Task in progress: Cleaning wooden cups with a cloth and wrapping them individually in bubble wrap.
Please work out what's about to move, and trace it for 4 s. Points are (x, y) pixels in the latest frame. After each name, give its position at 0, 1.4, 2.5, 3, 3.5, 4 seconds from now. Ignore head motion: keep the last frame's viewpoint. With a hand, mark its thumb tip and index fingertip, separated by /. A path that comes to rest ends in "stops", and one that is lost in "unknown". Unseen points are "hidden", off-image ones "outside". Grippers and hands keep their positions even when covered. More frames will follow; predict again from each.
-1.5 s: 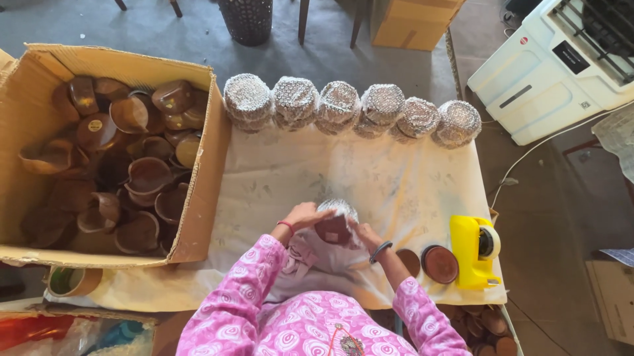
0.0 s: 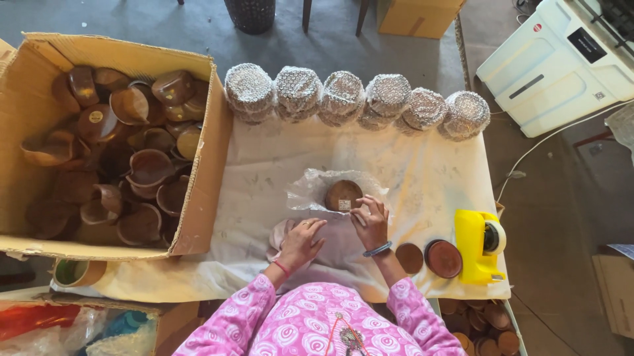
brown wooden cup: (343, 196) (342, 196) (339, 195) (346, 196) (339, 202) (383, 212)
left hand: (323, 240)/(324, 222) (338, 233)/(348, 210) (328, 238)/(332, 209) (296, 251)/(292, 235) (332, 222)/(324, 204) (324, 247)/(320, 233)
right hand: (351, 216)/(353, 211) (351, 178)/(351, 177) (342, 203)/(346, 187) (345, 228)/(345, 215) (334, 214)/(341, 187) (388, 222)/(401, 193)

